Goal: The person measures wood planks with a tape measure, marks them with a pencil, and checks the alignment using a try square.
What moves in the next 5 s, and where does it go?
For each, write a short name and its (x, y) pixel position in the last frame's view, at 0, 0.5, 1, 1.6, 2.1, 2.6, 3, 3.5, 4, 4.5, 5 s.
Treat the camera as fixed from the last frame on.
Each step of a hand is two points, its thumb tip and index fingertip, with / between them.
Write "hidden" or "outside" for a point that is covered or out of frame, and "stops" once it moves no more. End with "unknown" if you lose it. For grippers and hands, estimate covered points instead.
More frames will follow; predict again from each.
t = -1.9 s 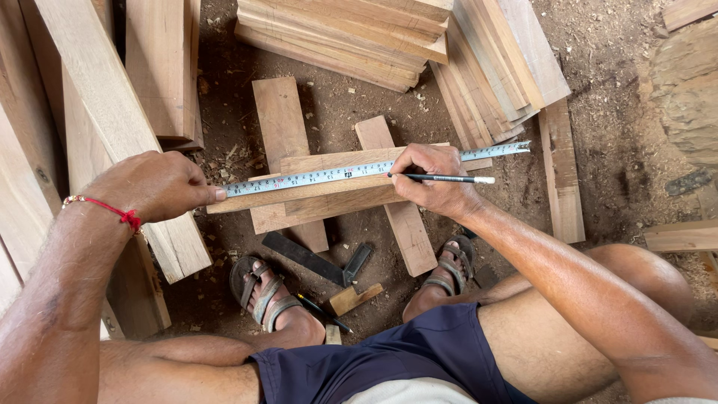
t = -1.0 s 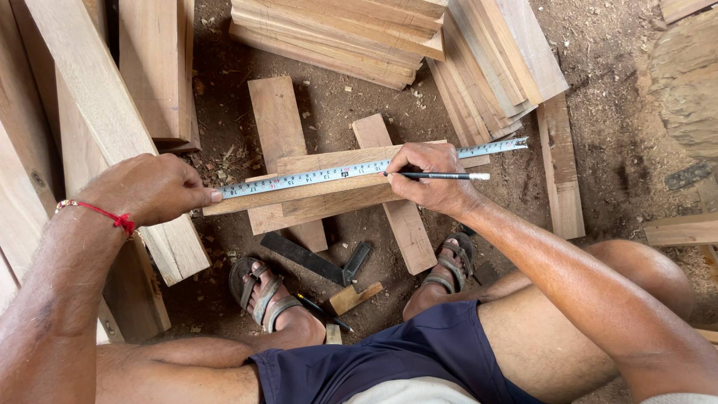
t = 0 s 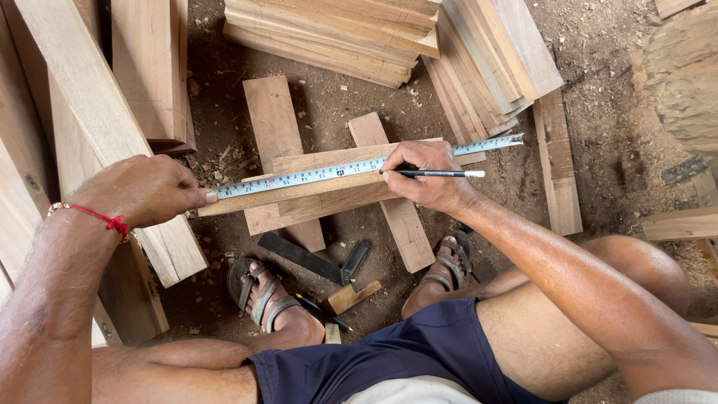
black pencil with white end: (432, 173) (433, 172) (432, 172) (440, 165) (427, 179) (437, 170) (431, 168) (428, 170) (428, 170) (427, 170) (438, 157)
right hand: (387, 174)/(392, 173) (388, 175)/(391, 174) (387, 173)/(392, 171) (390, 157)/(392, 144) (386, 163)/(389, 153) (388, 159)/(383, 150) (385, 173)/(386, 170) (384, 178)/(383, 172) (384, 178)/(382, 173) (384, 178)/(383, 174) (388, 160)/(387, 162)

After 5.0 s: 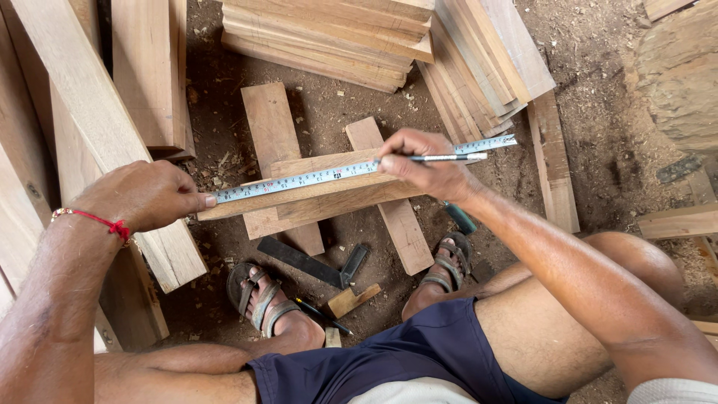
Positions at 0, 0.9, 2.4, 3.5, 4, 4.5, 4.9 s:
black pencil with white end: (434, 158) (429, 172) (417, 166) (377, 180) (385, 172) (381, 175) (380, 177)
right hand: (385, 163)/(384, 164) (386, 167)/(387, 159) (381, 165)/(377, 144) (336, 186)/(333, 178) (342, 182)/(342, 177) (337, 186)/(336, 179) (338, 188)/(335, 180)

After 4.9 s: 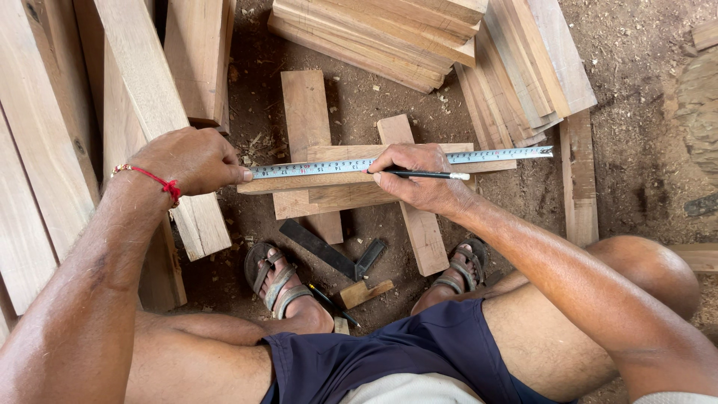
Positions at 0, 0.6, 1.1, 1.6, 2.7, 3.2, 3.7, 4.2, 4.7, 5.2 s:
orange tape measure: (355, 165) (361, 163) (384, 149) (389, 205) (300, 159) (298, 158) (310, 160) (329, 202) (349, 245) (367, 285)
black pencil with white end: (420, 174) (456, 145) (540, 156) (542, 217) (435, 174) (432, 172) (466, 164) outside outside outside
left hand: (248, 177)/(232, 180) (248, 178)/(230, 179) (270, 180)/(243, 192) (332, 222)/(319, 219) (204, 177)/(199, 168) (204, 176)/(198, 167) (235, 192)/(219, 182) (371, 280)/(361, 255) (400, 277)/(392, 259) (396, 203)/(400, 151)
right hand: (376, 180)/(374, 172) (401, 142)/(398, 146) (491, 140)/(498, 139) (501, 209)/(498, 203) (412, 165)/(417, 155) (411, 166)/(416, 156) (426, 159)/(427, 157) (694, 146)/(678, 133) outside outside

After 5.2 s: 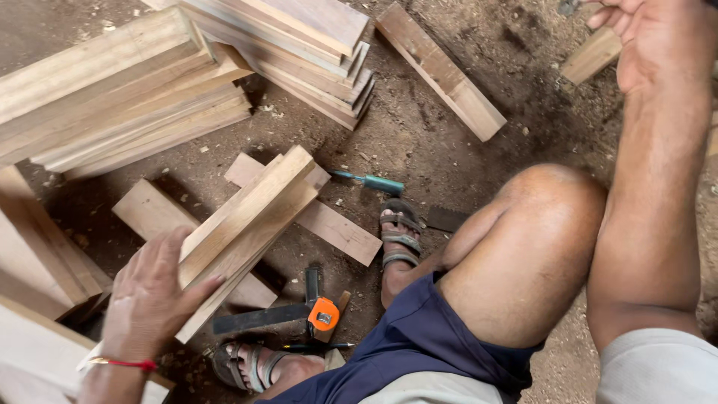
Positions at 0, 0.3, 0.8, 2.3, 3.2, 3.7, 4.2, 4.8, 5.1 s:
black pencil with white end: (555, 61) (565, 71) (478, 130) (599, 126) (397, 146) (405, 146) (388, 108) (376, 121) (392, 135)
pale wooden plank: (238, 224) (227, 220) (223, 248) (189, 251) stops
wooden plank with brown weathered face: (440, 72) (440, 72) (431, 79) outside (312, 219) (298, 230) (288, 207) stops
left hand: (221, 280)/(189, 235) (185, 293)/(174, 243) (170, 322)/(161, 273) (491, 141)/(412, 79) (291, 340)/(236, 292) (190, 342)/(218, 330) (186, 328)/(193, 308) (176, 322)/(180, 307) (182, 323)/(177, 312)
right hand: outside (528, 60)/(536, 54) (463, 131)/(492, 106) (522, 122)/(549, 85) (329, 129)/(324, 78) (361, 106)/(350, 96) (341, 93)/(365, 92) (331, 112)/(359, 112) (344, 112)/(345, 98)

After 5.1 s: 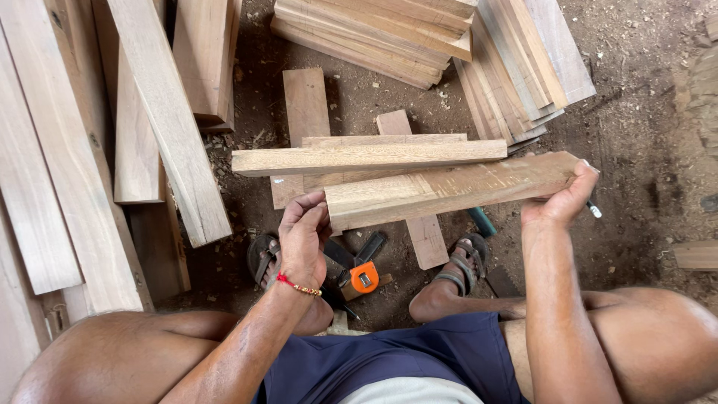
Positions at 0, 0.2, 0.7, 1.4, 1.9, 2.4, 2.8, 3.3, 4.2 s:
black pencil with white end: (592, 208) (590, 214) (582, 218) (593, 212) (592, 201) (602, 199) (599, 212) (604, 212) (611, 200)
wooden plank with brown weathered face: (458, 189) (455, 190) (435, 196) (440, 202) (431, 194) (452, 190) (455, 191) (459, 192) (469, 194)
left hand: (320, 207)/(320, 195) (322, 208)/(322, 194) (309, 217)/(313, 200) (302, 210)/(307, 195) (295, 202)/(301, 197) (308, 200)/(310, 195) (319, 207)/(319, 194) (330, 214)/(330, 198) (349, 212)/(347, 197)
right hand: (581, 166)/(568, 156) (589, 167)/(567, 150) (604, 170)/(566, 148) (603, 171)/(563, 166) (595, 163)/(551, 166) (596, 164)/(559, 163) (595, 175)/(567, 165) (604, 175)/(578, 164) (602, 176)/(573, 182)

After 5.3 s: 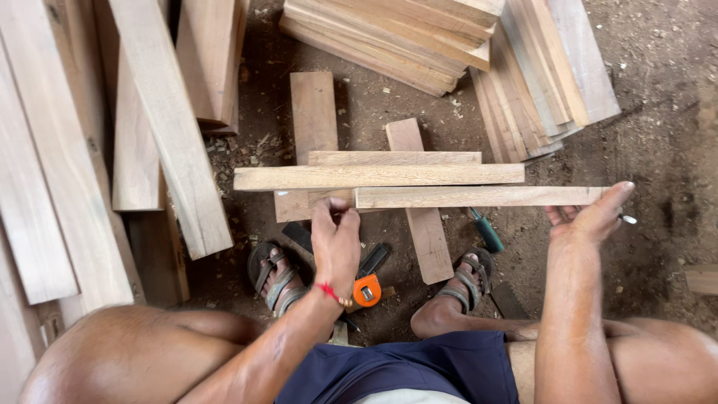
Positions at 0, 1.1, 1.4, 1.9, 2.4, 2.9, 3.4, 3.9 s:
black pencil with white end: (626, 218) (606, 201) (634, 200) (542, 282) (389, 242) (279, 178) (261, 178) (208, 148)
black try square: (368, 261) (368, 261) (368, 261) (368, 261) (368, 261) (368, 261) (333, 277) (333, 321)
pale wooden plank: (379, 175) (348, 175) (350, 171) (359, 162) (361, 173) stops
wooden plank with brown weathered face: (480, 196) (458, 185) (467, 182) (472, 184) stops
left hand: (355, 210)/(351, 204) (386, 207)/(391, 155) (384, 208)/(397, 148) (402, 202)/(392, 129) (403, 223)/(387, 200) (272, 162)/(289, 173) (247, 170)/(266, 161) (216, 163)/(217, 137)
right hand: (630, 188)/(597, 188) (606, 168)/(593, 179) (636, 165)/(627, 168) (510, 270)/(455, 266) (369, 254)/(372, 263) (394, 269)/(372, 256) (382, 265)/(370, 255) (421, 297)/(411, 284)

